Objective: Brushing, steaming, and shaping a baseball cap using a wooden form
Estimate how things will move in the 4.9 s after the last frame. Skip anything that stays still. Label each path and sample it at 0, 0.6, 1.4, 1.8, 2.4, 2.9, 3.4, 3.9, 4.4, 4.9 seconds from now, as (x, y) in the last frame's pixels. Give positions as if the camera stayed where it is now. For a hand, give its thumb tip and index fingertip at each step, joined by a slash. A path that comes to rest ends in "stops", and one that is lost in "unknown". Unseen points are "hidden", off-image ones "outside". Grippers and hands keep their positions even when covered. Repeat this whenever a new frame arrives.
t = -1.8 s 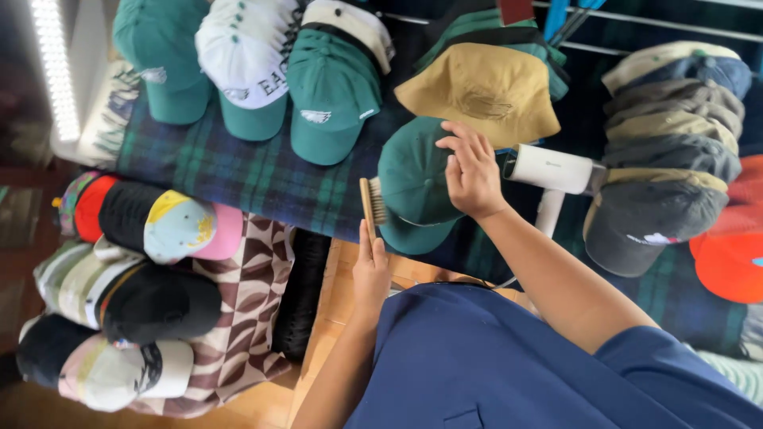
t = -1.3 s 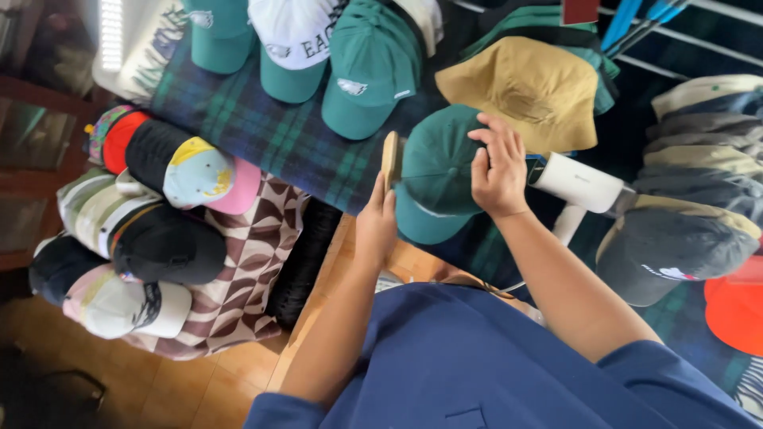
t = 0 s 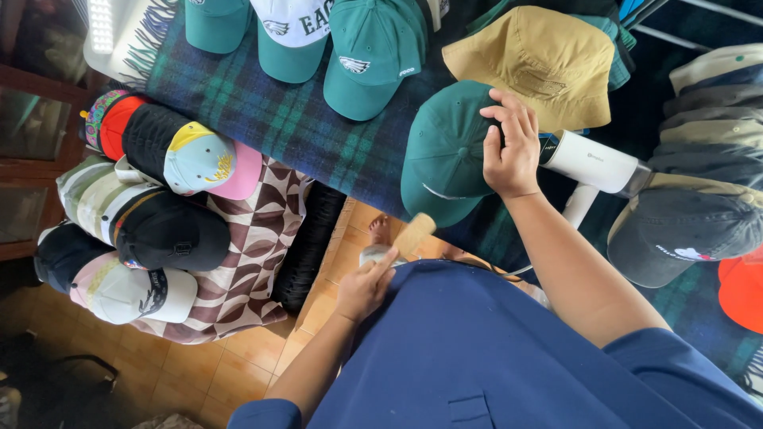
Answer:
wooden bristle brush: (407, 242) (432, 225) (386, 168) (367, 161) (429, 115) (466, 69) (464, 122) (469, 58) (491, 101) (396, 129)
left hand: (392, 274)/(398, 253) (406, 250)/(426, 224) (381, 182)/(378, 170) (362, 188)/(357, 159) (396, 136)/(412, 114) (435, 89)/(458, 68) (424, 138)/(447, 117) (449, 79)/(454, 65) (461, 112)/(487, 91) (385, 151)/(385, 132)
right hand: (494, 125)/(483, 114) (494, 123)/(484, 113) (495, 124)/(484, 112) (497, 138)/(498, 112) (511, 155)/(525, 132) (450, 170)/(525, 147) (449, 177)/(523, 151) (446, 180)/(526, 138) (447, 175)/(528, 144) (454, 176)/(530, 143)

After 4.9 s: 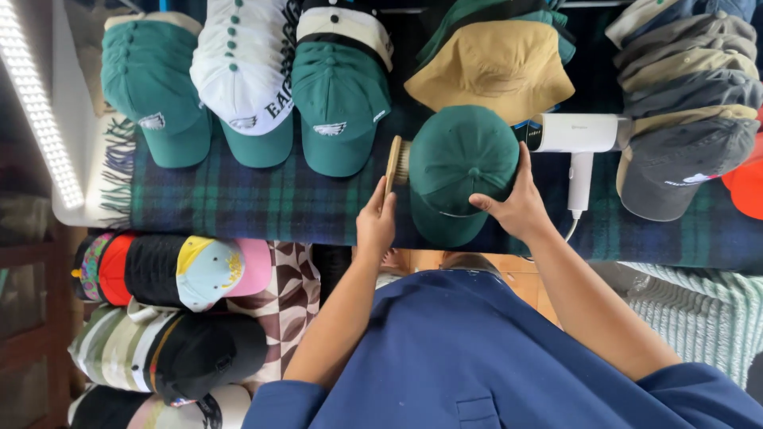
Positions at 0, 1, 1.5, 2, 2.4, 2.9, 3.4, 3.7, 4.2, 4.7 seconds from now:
wooden bristle brush: (395, 172) (393, 173) (421, 263) (474, 234) (483, 231) (476, 226) (448, 256) (341, 195) (369, 161) (393, 171)
plain dark green baseball cap: (460, 172) (459, 179) (455, 180) (451, 174) (454, 172) (452, 176) (449, 179) (448, 179) (444, 177) (453, 173)
left hand: (393, 195)/(385, 177) (390, 202)/(384, 178) (399, 280)/(409, 265) (464, 256)/(481, 231) (466, 251)/(473, 246) (470, 256)/(479, 220) (434, 288)/(434, 266) (332, 221)/(327, 201) (373, 191)/(366, 168) (392, 201)/(386, 181)
right hand: (471, 195)/(526, 139) (470, 195)/(522, 150) (469, 179)/(507, 128) (452, 178)/(471, 132) (456, 175)/(467, 129) (455, 178)/(468, 133) stops

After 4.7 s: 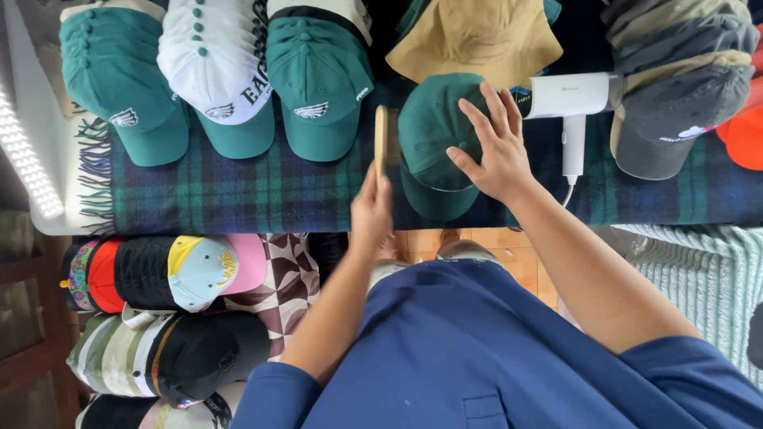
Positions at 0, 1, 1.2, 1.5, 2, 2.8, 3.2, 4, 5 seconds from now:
wooden bristle brush: (383, 150) (437, 80) (461, 51) (553, 130) (514, 106) (527, 128) (509, 170) (492, 237) (471, 253)
plain dark green baseball cap: (445, 144) (462, 142) (478, 131) (478, 131) (460, 137) (462, 141) (450, 146) stops
left hand: (384, 181)/(377, 161) (417, 93)/(410, 94) (447, 87)/(434, 63) (550, 186)/(549, 178) (403, 98)/(419, 86) (411, 109)/(413, 94) (383, 144)/(396, 138) (417, 200)/(422, 202) (415, 199)/(416, 200)
right hand: (452, 150)/(463, 104) (482, 169)/(504, 129) (544, 157)/(542, 128) (540, 148)/(544, 113) (519, 124)/(523, 80) (536, 136)/(524, 113) (514, 188)/(516, 153) (494, 261)/(496, 230) (489, 275)/(469, 254)

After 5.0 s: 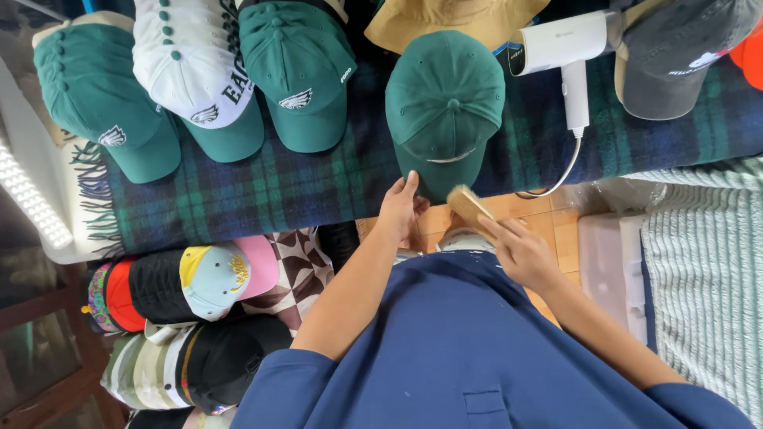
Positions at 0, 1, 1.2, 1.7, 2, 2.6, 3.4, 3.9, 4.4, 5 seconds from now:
wooden bristle brush: (479, 218) (524, 170) (508, 110) (520, 86) (517, 93) (518, 56) (499, 18) (519, 54) (529, 128) (529, 128)
plain dark green baseball cap: (444, 113) (443, 113) (441, 111) (444, 109) (443, 110) (444, 107) (443, 108) (441, 113) (437, 124) (430, 124)
left hand: (415, 173)/(417, 175) (429, 172)/(379, 138) (432, 163)/(379, 120) (426, 159)/(379, 98) (424, 160)/(377, 100) (390, 99)/(380, 74) (392, 66)/(395, 46) (380, 103)/(379, 86) (413, 160)/(406, 153) (404, 155)/(393, 143)
right hand: (501, 238)/(478, 220) (525, 198)/(540, 162) (505, 137)/(524, 95) (508, 107)/(514, 85) (498, 112)/(503, 88) (507, 63)/(512, 51) (486, 42)/(492, 45) (511, 77)/(517, 50) (537, 117)/(539, 106) (566, 128)/(574, 115)

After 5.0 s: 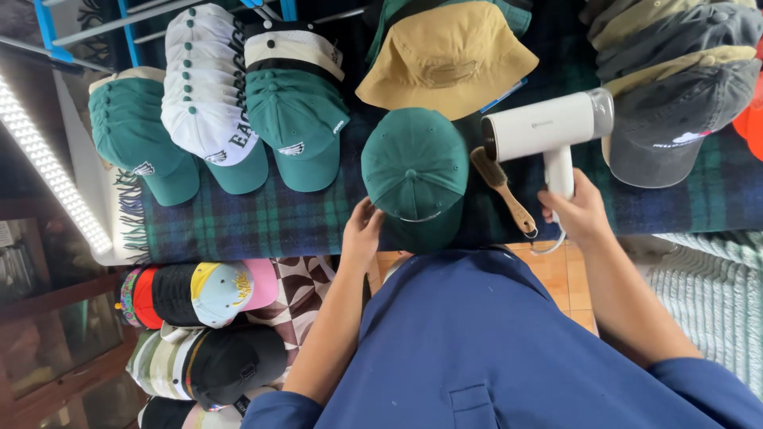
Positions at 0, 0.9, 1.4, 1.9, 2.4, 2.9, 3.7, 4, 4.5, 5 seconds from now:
white handheld steamer: (550, 132) (533, 100) (506, 91) (469, 99) (536, 156) (528, 188) (458, 259) (436, 267) (375, 255) (339, 238)
left hand: (383, 209)/(376, 195) (384, 214)/(373, 189) (379, 209)/(364, 178) (382, 205)/(364, 177) (384, 205)/(362, 176) (382, 204)/(362, 176) (366, 217)/(379, 208) (361, 219)/(387, 216) (357, 227)/(386, 230) (371, 238)/(382, 235)
right hand: (540, 195)/(552, 183) (550, 165)/(568, 135) (540, 153)/(549, 116) (518, 147)/(517, 99) (536, 214)/(544, 195) (523, 232)/(523, 223) (457, 292)/(475, 275) (435, 298)/(448, 281) (398, 288)/(401, 261) (359, 277)/(367, 240)

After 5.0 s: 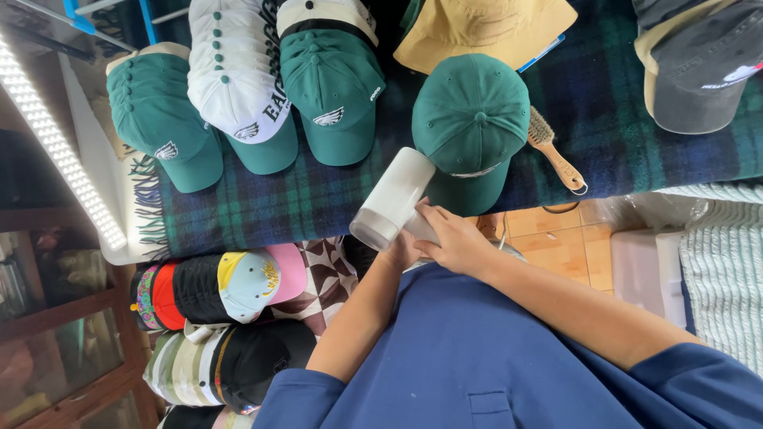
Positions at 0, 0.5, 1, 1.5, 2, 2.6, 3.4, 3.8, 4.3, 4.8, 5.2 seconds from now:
plain dark green baseball cap: (470, 131) (469, 131) (471, 135) (459, 144) (465, 140) (467, 136) stops
white handheld steamer: (395, 200) (381, 179) (383, 132) (414, 40) (456, 48) (507, 49) (595, 79) (588, 51) (577, 63) (572, 93) (581, 138)
left hand: (412, 211)/(419, 211) (440, 213)/(433, 206) (438, 211)/(436, 206) (437, 210)/(437, 204) (434, 190)/(424, 176) (431, 190)/(424, 175) (439, 193)/(437, 183) (440, 191)/(437, 182) (429, 183)/(436, 188) stops
right hand: (412, 244)/(416, 207) (406, 225)/(408, 188) (420, 168)/(417, 138) (439, 79)/(442, 82) (490, 81)/(493, 101) (541, 87)/(521, 94) (617, 126)/(597, 121) (614, 84)/(593, 91) (604, 79)/(583, 110) (599, 111)/(568, 125) (607, 157)/(578, 176)

